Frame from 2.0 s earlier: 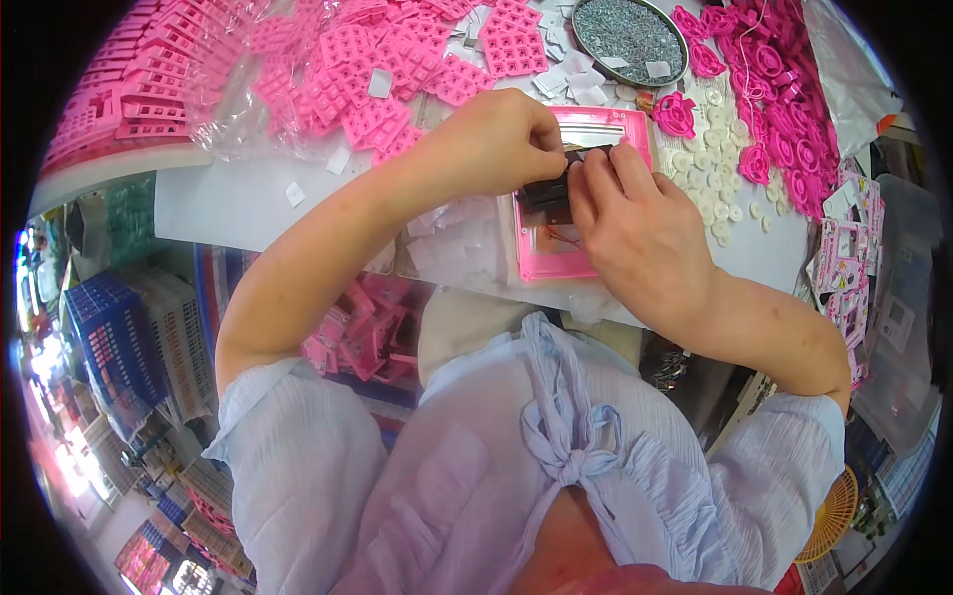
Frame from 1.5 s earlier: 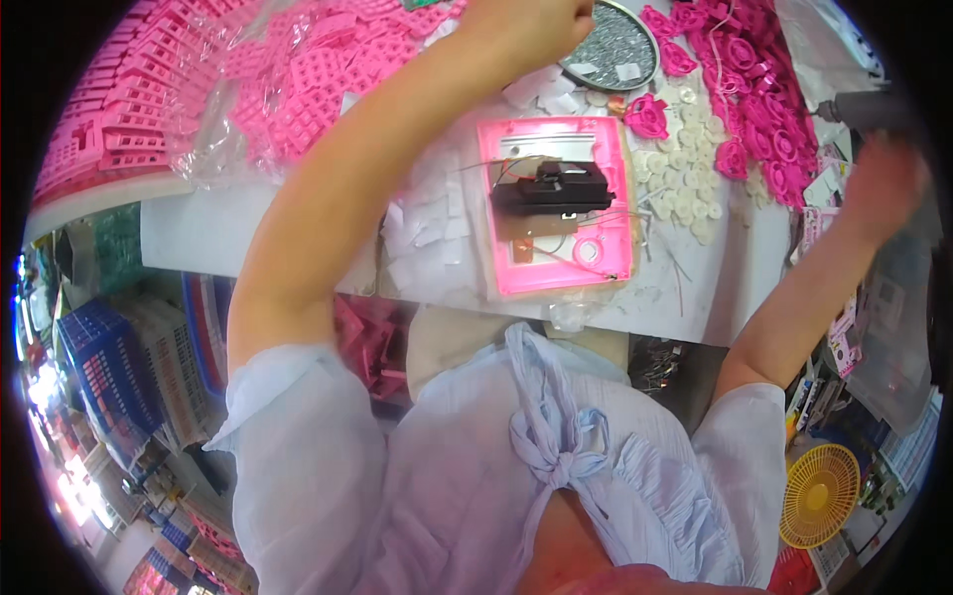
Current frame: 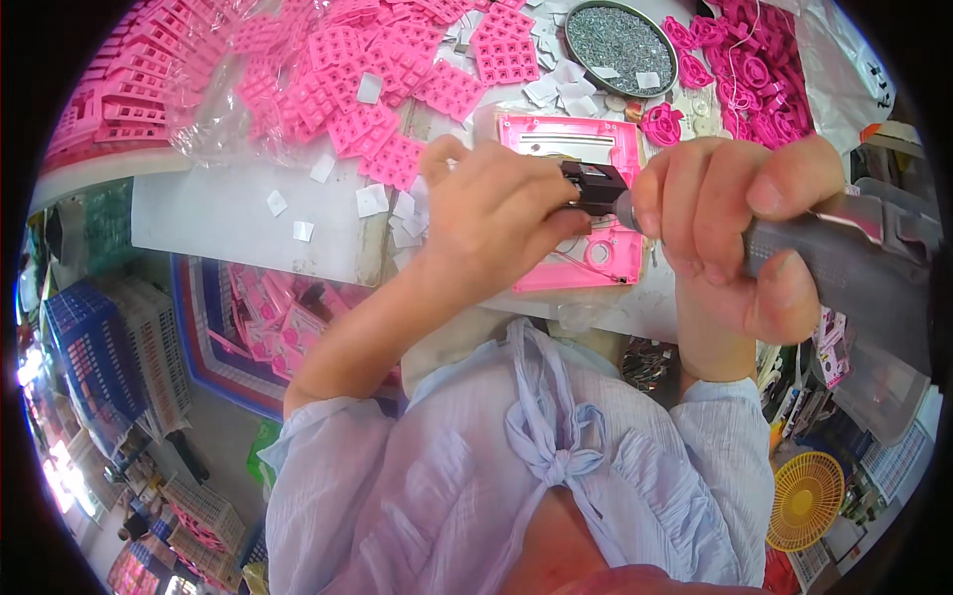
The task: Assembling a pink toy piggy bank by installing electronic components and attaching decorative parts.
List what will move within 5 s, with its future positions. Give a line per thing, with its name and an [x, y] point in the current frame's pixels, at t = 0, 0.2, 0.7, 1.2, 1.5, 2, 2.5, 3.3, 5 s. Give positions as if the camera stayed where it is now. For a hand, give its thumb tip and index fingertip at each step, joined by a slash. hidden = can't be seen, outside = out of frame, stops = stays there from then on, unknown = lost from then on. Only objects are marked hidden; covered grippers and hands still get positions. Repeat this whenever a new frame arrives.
black plastic mechanism: [590, 187] [575, 194] [570, 197] [566, 200] [570, 202] [578, 206] [585, 206] [570, 139] [604, 131]
gray electric screwdriver: [826, 265] [798, 209] [774, 223] [757, 198] [761, 158] [759, 172] [806, 137] [806, 137] [884, 234]
left hand: [564, 217]/[563, 190] [544, 217]/[540, 178] [551, 223]/[544, 184] [546, 223]/[537, 195] [547, 225]/[537, 194] [548, 231]/[548, 206] [540, 224]/[549, 193] [550, 208]/[541, 140] [607, 174]/[614, 166]
right hand: [784, 292]/[761, 180] [721, 200]/[691, 128] [645, 200]/[643, 144] [603, 216]/[596, 151] [624, 197]/[595, 131] [596, 206]/[591, 151] [605, 242]/[595, 118] [606, 126]/[618, 97] [821, 206]/[819, 114]

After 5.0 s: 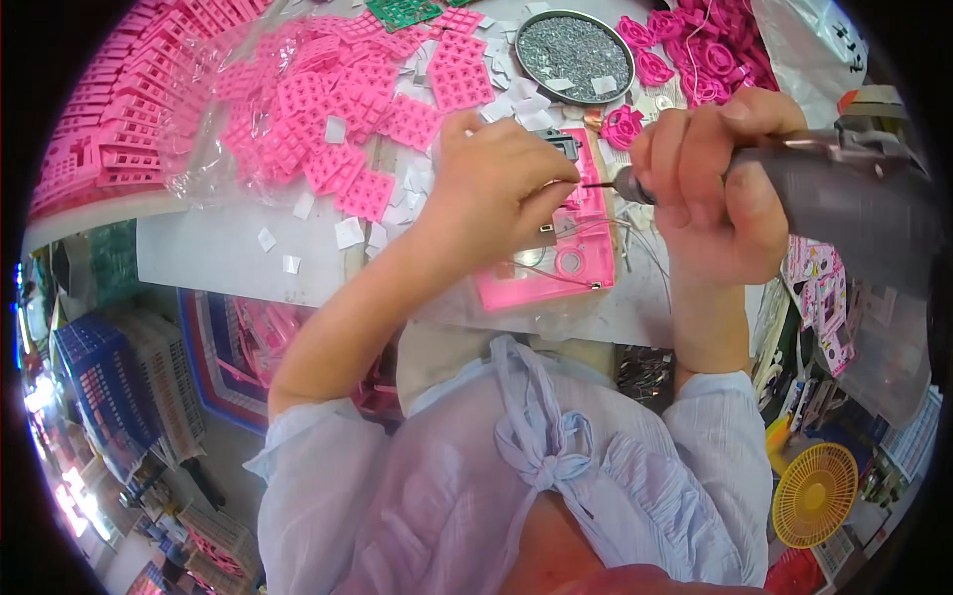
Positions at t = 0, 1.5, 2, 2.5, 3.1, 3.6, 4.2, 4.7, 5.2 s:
pink piggy bank panel with wiring: [557, 226] [557, 226] [495, 209] hidden hidden hidden hidden hidden hidden
black plastic mechanism: [554, 144] [553, 153] [431, 150] hidden hidden hidden hidden hidden hidden
gray electric screwdriver: [834, 196] [705, 72] hidden hidden [855, 63] stops
magenta plastic knob: hidden hidden [712, 162] [706, 163] [565, 232] stops
pink piggy bank front panel: hidden hidden hidden hidden hidden hidden hidden outside [509, 233]
left hand: [562, 186]/[567, 178] [535, 176]/[545, 148] [434, 184]/[436, 130] [317, 355]/[309, 306] [543, 277]/[554, 236] [328, 81]/[317, 49] unknown
right hand: [764, 183]/[743, 81] [567, 84]/[572, 81] [709, 73]/[706, 53] [718, 167]/[728, 163] [570, 218]/[564, 203] [696, 189]/[705, 189] [671, 221]/[681, 218] [578, 167]/[568, 80] [632, 276]/[613, 233]

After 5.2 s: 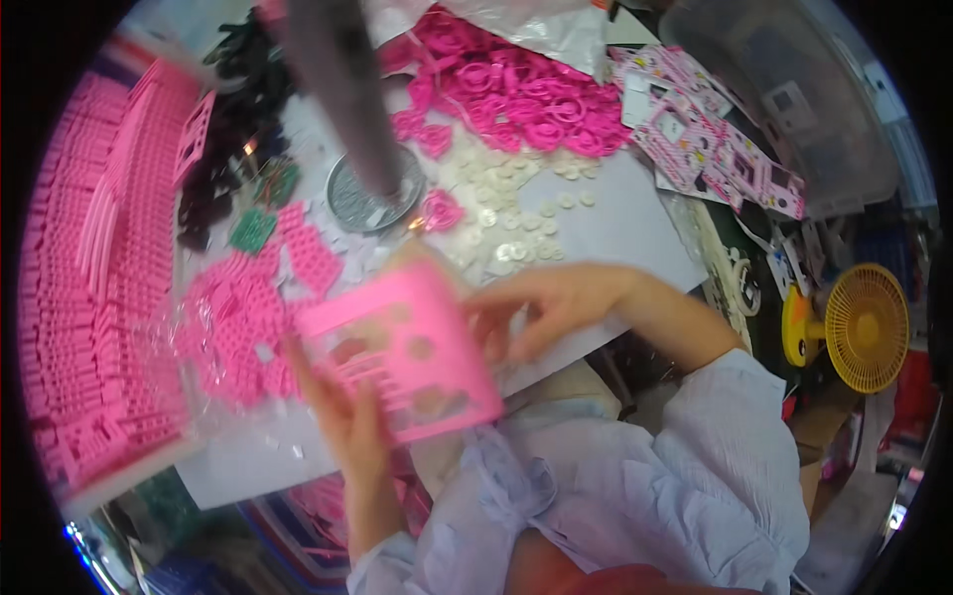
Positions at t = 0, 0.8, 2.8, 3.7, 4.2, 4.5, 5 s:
pink piggy bank front panel: [399, 357] [431, 311] [367, 302] [416, 324] [418, 326] [413, 331] [400, 334]
Hello Kitty printed card: hidden [548, 269] [370, 321] hidden hidden hidden hidden
left hand: [366, 378]/[299, 335] [390, 343]/[402, 299] [320, 353]/[336, 340] [416, 375]/[424, 339] [444, 381]/[442, 349] [444, 375]/[438, 349] [448, 361]/[440, 355]
right hand: [508, 323]/[478, 299] [543, 211]/[514, 148] [446, 354]/[416, 303] [474, 313]/[437, 285] [489, 184]/[485, 177] [483, 202]/[482, 195] [449, 334]/[440, 329]

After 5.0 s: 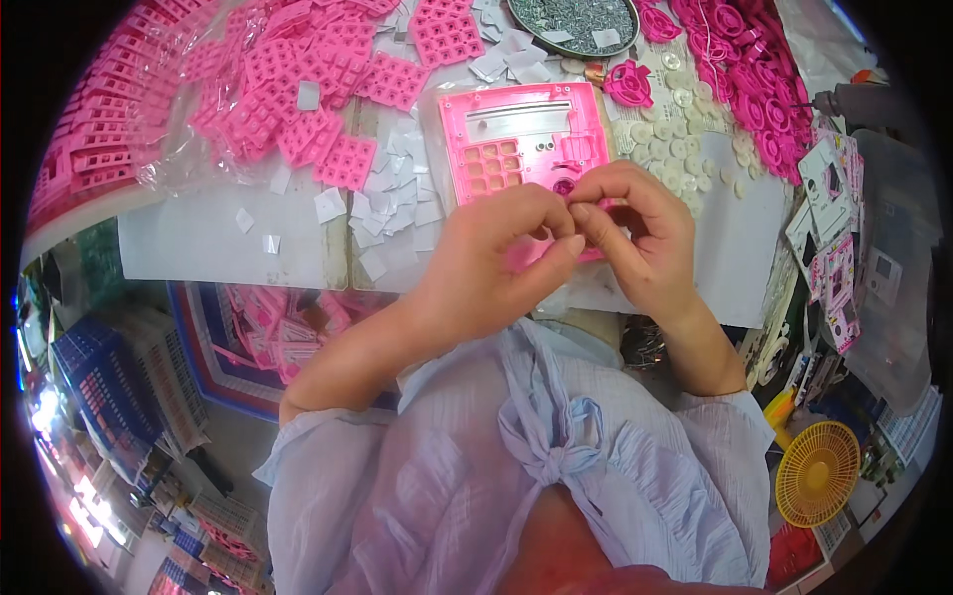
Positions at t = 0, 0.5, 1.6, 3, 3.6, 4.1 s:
left hand: [564, 238]/[560, 226] [516, 217]/[518, 209] [539, 228]/[540, 191] outside [566, 236]/[570, 228] [570, 233]/[566, 232]
right hand: [582, 210]/[578, 198] [570, 236]/[568, 214] [594, 194]/[598, 182] unknown

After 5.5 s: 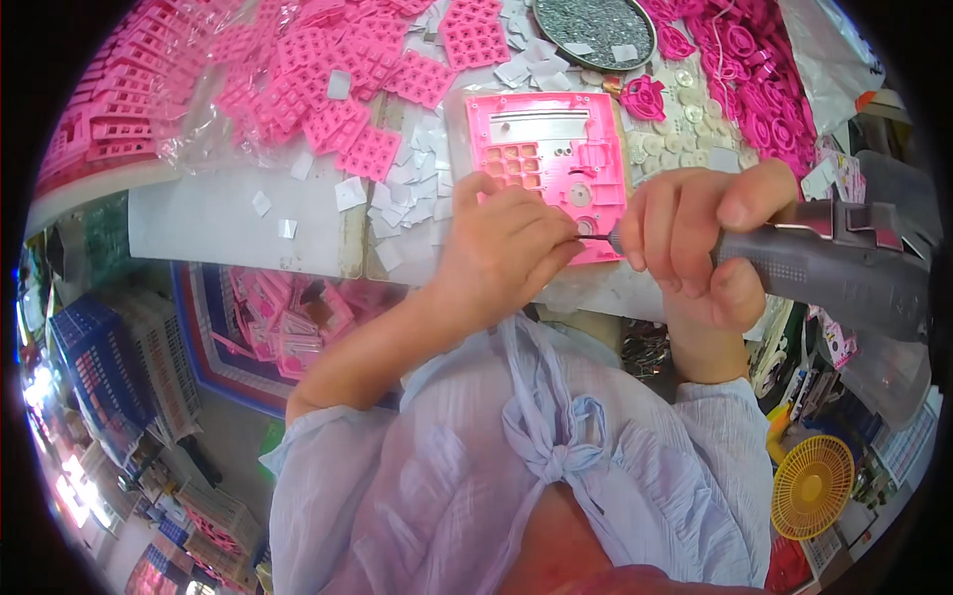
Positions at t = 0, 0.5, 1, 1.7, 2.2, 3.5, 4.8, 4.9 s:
gray electric screwdriver: [819, 271] [835, 246] [858, 238] [853, 182] hidden hidden hidden hidden
pink button keypad: hidden hidden [450, 18] [472, 21] [540, 164] [511, 177] stops
brown and green circuit board with wires: hidden hidden outside outside outside outside [404, 141] [412, 144]
left hand: [571, 251]/[567, 240] [578, 231]/[565, 224] [591, 217]/[585, 211] [500, 42]/[481, 13] [489, 173]/[498, 157] outside [372, 148]/[403, 111] [374, 146]/[406, 107]
right hand: [744, 286]/[741, 200] [763, 264]/[763, 183] [774, 257]/[781, 174] [777, 141]/[789, 96] [633, 194]/[690, 143] [509, 298]/[503, 182] [548, 122]/[541, 150] [547, 107]/[533, 140]

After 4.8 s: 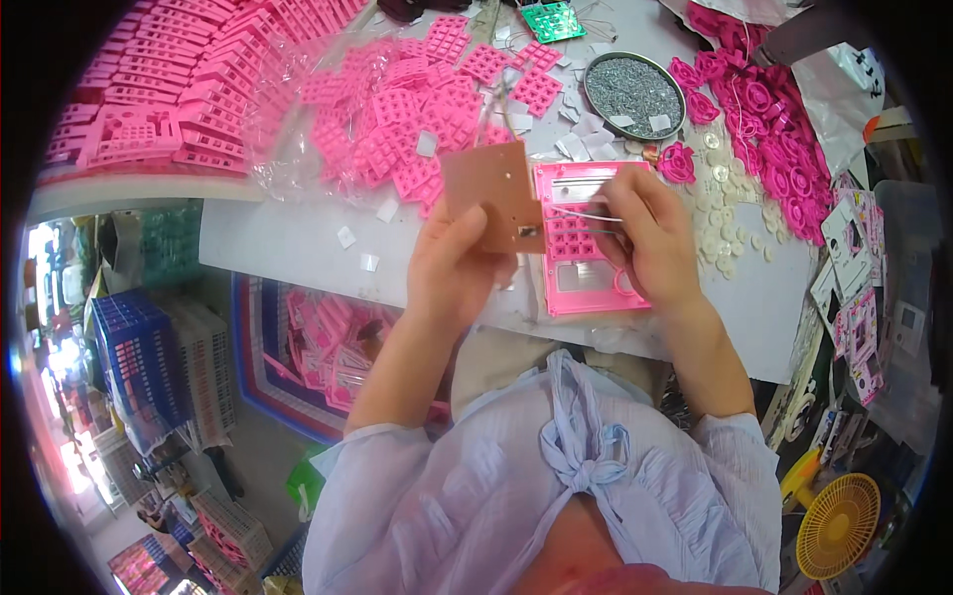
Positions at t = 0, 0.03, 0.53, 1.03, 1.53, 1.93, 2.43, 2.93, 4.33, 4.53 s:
gray electric screwdriver: [804, 36] [804, 36] [804, 36] [804, 36] [804, 36] [804, 36] [804, 36] [820, 120] [690, 170] [685, 168]
brown and green circuit board with wires: [493, 198] [498, 201] [501, 244] [607, 318] [581, 231] [571, 226] [588, 225] [588, 225] [579, 228] [579, 230]
left hand: [464, 200]/[487, 173] [465, 199]/[489, 170] [487, 265]/[485, 235] [579, 354]/[597, 309] [521, 324]/[526, 295] [565, 310]/[570, 255] [571, 281]/[571, 250] [619, 93]/[620, 87] [577, 268]/[575, 258] [576, 266]/[572, 260]
right hand: [599, 189]/[594, 212] [598, 176]/[588, 203] [617, 312]/[601, 281] [631, 342]/[611, 285] [584, 224]/[578, 193] [592, 242]/[587, 190] [887, 286]/[881, 235] [786, 100]/[766, 78] [606, 176]/[625, 175] [596, 181]/[613, 174]

